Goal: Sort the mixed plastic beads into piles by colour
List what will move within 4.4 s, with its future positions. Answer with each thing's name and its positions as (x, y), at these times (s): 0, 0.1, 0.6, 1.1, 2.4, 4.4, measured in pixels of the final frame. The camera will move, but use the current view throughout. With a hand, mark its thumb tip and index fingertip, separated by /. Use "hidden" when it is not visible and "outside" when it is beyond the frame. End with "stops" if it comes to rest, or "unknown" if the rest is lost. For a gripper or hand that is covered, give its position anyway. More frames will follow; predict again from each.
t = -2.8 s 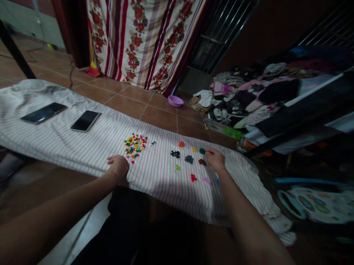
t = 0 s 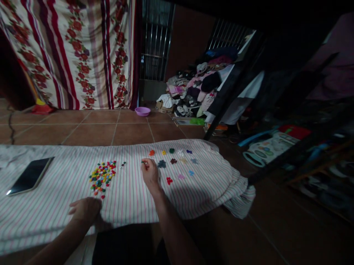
left hand: (103, 212)/(92, 210) (101, 212)/(90, 209) (93, 208)/(87, 204) (88, 206)/(85, 203) (98, 206)/(87, 200) (92, 207)/(85, 203)
right hand: (144, 165)/(141, 162) (148, 160)/(146, 157) (174, 150)/(171, 149) (171, 149)/(169, 149) (104, 188)/(101, 186) (174, 149)/(171, 147)

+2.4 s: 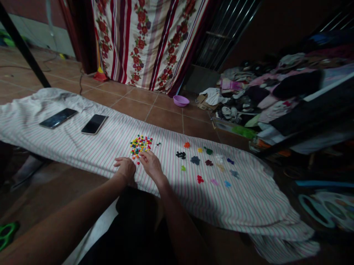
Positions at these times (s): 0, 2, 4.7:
right hand: (141, 158)/(139, 155) (217, 152)/(212, 149) (178, 144)/(173, 133)

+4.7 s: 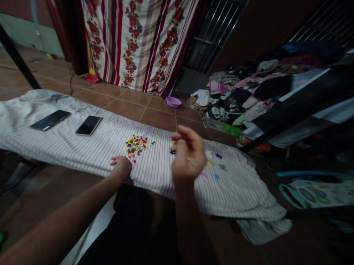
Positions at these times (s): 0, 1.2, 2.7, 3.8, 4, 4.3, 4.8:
right hand: (171, 140)/(165, 130) (147, 156)/(143, 156) (195, 169)/(189, 169) (142, 155)/(136, 152) (139, 154)/(134, 151) (138, 154)/(134, 152) (139, 154)/(136, 153)

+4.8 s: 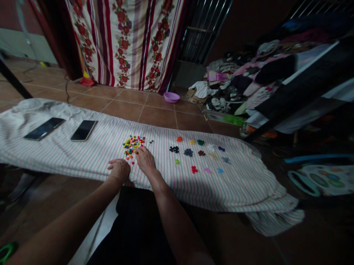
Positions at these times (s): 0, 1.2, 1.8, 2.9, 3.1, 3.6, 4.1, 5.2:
red plastic bead: (133, 163) (133, 163) (133, 163) (133, 163) (133, 163) (133, 163) (133, 163) (152, 156)
dark green plastic bead: (136, 152) (155, 155) (188, 143) (199, 141) (201, 141) hidden hidden hidden
right hand: (137, 154)/(134, 153) (158, 157)/(153, 156) (190, 146)/(185, 143) unknown

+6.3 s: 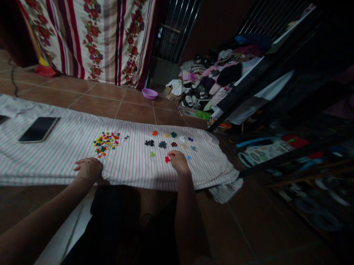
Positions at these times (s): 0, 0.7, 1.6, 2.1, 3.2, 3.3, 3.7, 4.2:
left hand: (94, 165)/(89, 161) (95, 166)/(90, 161) (100, 167)/(93, 161) (102, 169)/(94, 161) (99, 163)/(96, 159) stops
right hand: (173, 157)/(167, 156) (171, 152)/(167, 152) (119, 139)/(125, 132) (95, 140)/(97, 136) (100, 146)/(100, 146) (93, 151)/(94, 147) (92, 150)/(92, 152) (85, 155)/(86, 155)

